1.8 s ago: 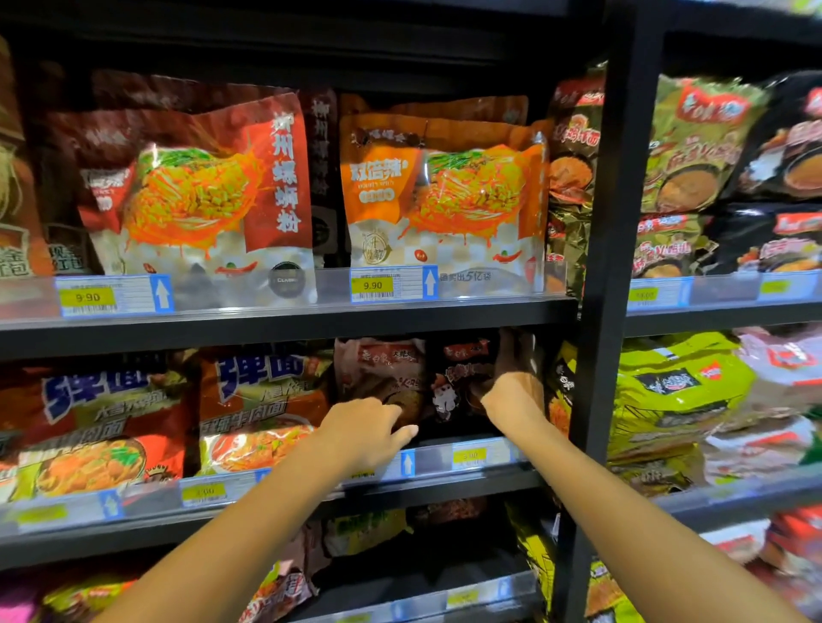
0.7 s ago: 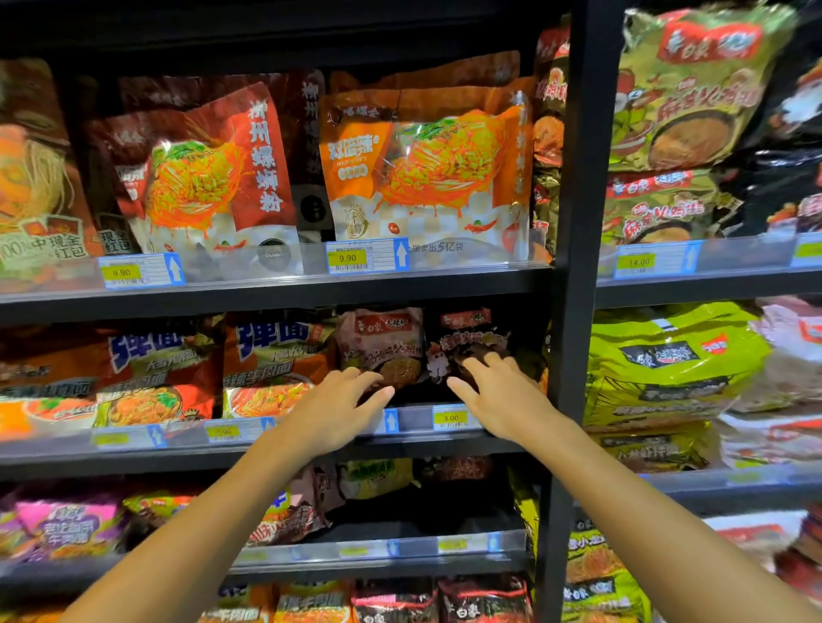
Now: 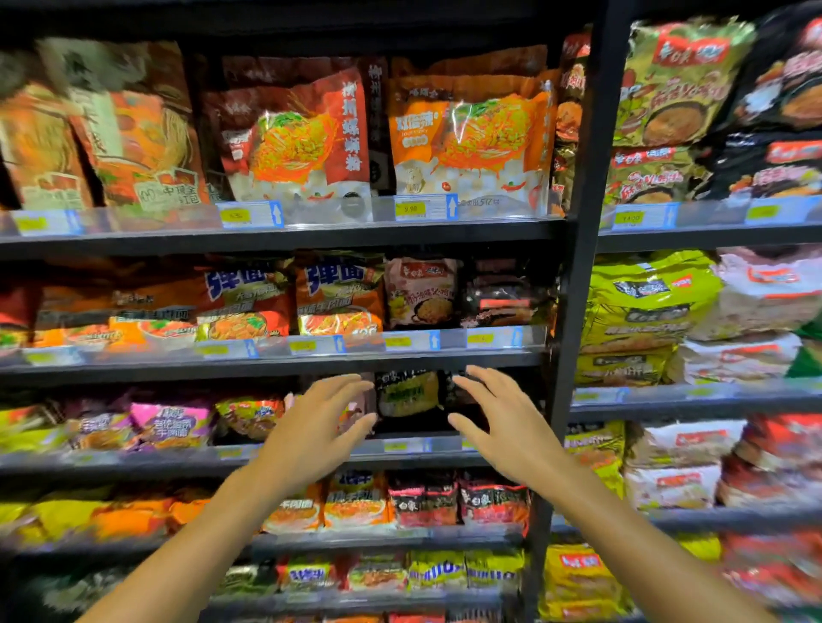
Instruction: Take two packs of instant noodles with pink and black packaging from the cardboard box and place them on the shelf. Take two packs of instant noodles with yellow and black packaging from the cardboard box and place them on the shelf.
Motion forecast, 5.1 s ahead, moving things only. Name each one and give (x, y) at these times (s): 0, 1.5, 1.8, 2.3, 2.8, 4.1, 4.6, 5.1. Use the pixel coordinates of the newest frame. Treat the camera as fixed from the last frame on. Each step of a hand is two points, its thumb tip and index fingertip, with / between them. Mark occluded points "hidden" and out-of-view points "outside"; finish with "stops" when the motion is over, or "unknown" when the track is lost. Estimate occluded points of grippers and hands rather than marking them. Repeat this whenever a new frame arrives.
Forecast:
left hand: (373, 421)/(372, 385) outside outside outside outside outside outside outside

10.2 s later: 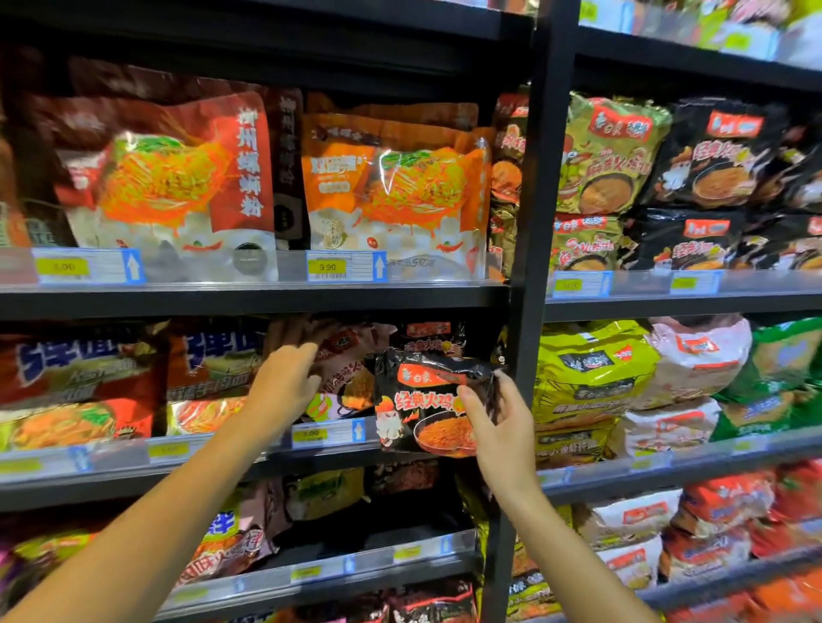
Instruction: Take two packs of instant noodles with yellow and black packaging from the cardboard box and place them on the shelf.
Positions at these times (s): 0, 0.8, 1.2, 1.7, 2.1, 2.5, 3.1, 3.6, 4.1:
pink noodle pack: (344, 369) (325, 361) (325, 361) (340, 363) stops
black noodle pack with red label: (433, 403) (425, 367) (424, 374) (420, 368) (428, 361) stops
left hand: (315, 372)/(310, 367) (394, 383)/(360, 383) (398, 394)/(365, 391) (367, 406)/(355, 388) (356, 406)/(351, 393) (341, 411)/(341, 395) (319, 618)/(328, 539) outside unknown
right hand: (461, 385)/(471, 371) (442, 362)/(482, 325) (422, 400)/(424, 373) (412, 391)/(422, 376) (411, 402)/(412, 386) (420, 409)/(423, 375) (434, 602)/(438, 519) outside unknown

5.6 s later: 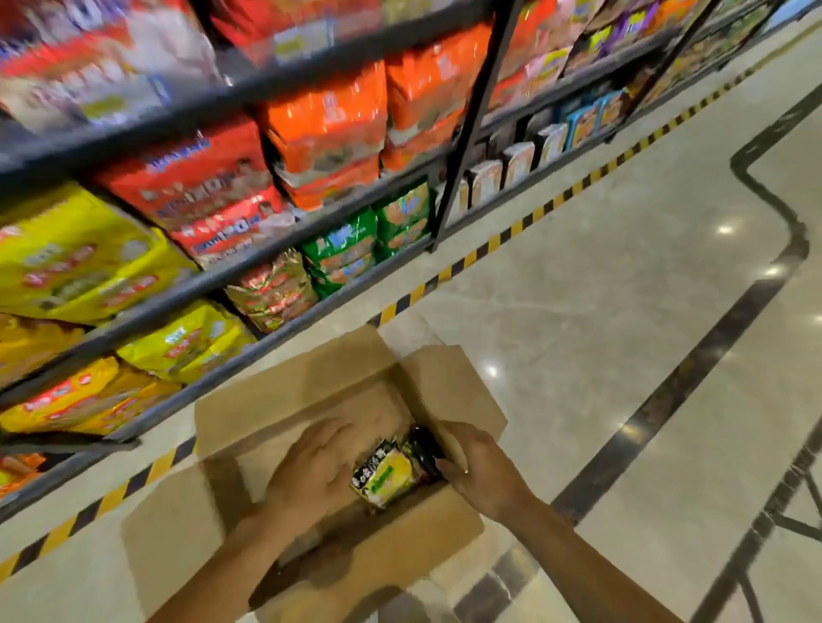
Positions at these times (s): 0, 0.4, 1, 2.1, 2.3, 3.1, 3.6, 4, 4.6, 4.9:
yellow and black noodle pack: (384, 471) (384, 471) (384, 471) (377, 476) (362, 478) (214, 518) outside hidden hidden hidden
black spicy noodle pack with white lettering: (423, 451) (423, 451) (417, 449) (417, 451) (409, 447) (334, 451) (202, 621) outside hidden hidden
left hand: (353, 467)/(358, 437) (365, 479)/(361, 453) (372, 481)/(360, 453) (373, 486)/(359, 477) (358, 487)/(344, 481) (197, 558)/(194, 531) outside unknown
right hand: (439, 456)/(443, 420) (429, 470)/(433, 444) (411, 469)/(431, 442) (412, 474)/(421, 451) (410, 463)/(417, 449) (343, 463)/(348, 447) outside/(239, 603) unknown

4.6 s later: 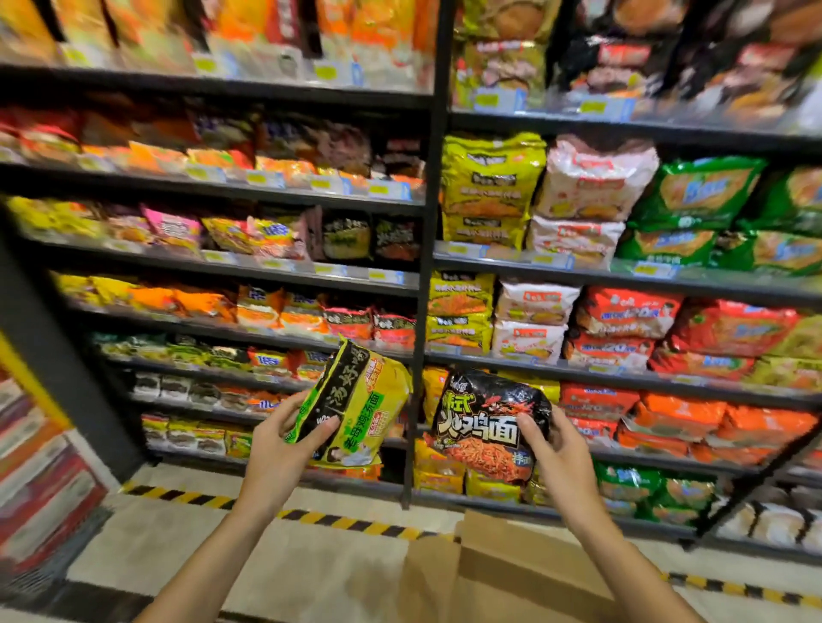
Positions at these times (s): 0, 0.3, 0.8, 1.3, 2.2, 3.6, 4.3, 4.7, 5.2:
yellow and black noodle pack: (353, 405) (233, 354) (239, 312) (303, 257) (354, 257) (344, 252) stops
black spicy noodle pack with white lettering: (491, 425) (370, 365) (349, 325) (381, 270) (399, 257) (391, 259) (394, 260) (394, 255) (396, 251)
left hand: (329, 419)/(319, 391) (189, 368)/(179, 337) (203, 314)/(198, 289) (287, 252)/(286, 234) (338, 244)/(336, 235) (345, 268)/(343, 263) (347, 266)/(346, 262) (347, 267)/(344, 264) (351, 262)/(346, 261)
right hand: (516, 412)/(538, 389) (380, 353)/(383, 339) (347, 295)/(369, 288) (386, 247)/(402, 245) (399, 242)/(414, 239) (373, 268)/(381, 266) (388, 257)/(396, 264) (378, 256)/(390, 260) (377, 261)/(388, 264)

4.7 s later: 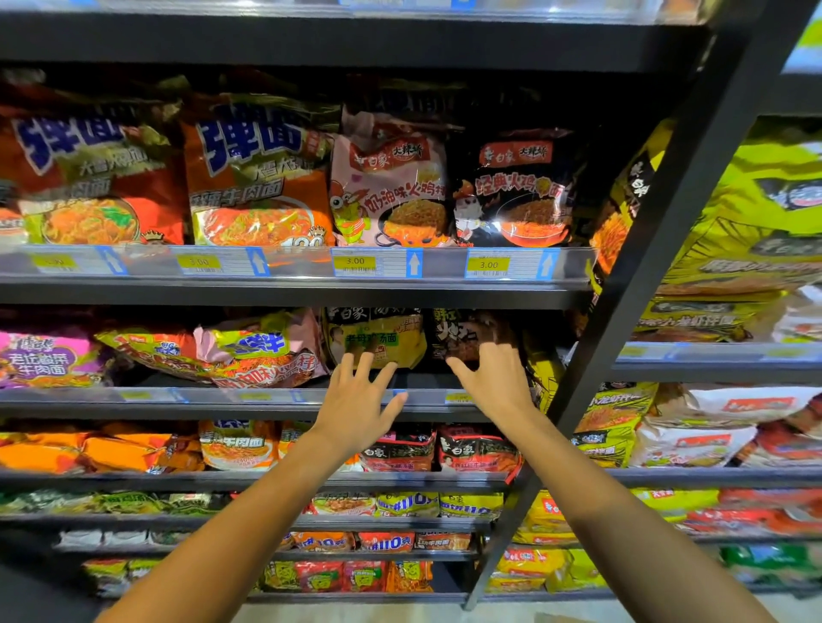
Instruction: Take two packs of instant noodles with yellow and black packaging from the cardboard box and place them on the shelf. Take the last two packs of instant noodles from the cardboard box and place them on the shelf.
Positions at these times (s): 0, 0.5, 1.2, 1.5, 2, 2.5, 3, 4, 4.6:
left hand: (400, 393)/(383, 369) (410, 387)/(388, 365) (400, 529)/(394, 477) outside/(375, 606) outside outside outside outside outside
right hand: (452, 359)/(473, 360) (453, 371)/(464, 361) (474, 531)/(469, 477) outside outside unknown

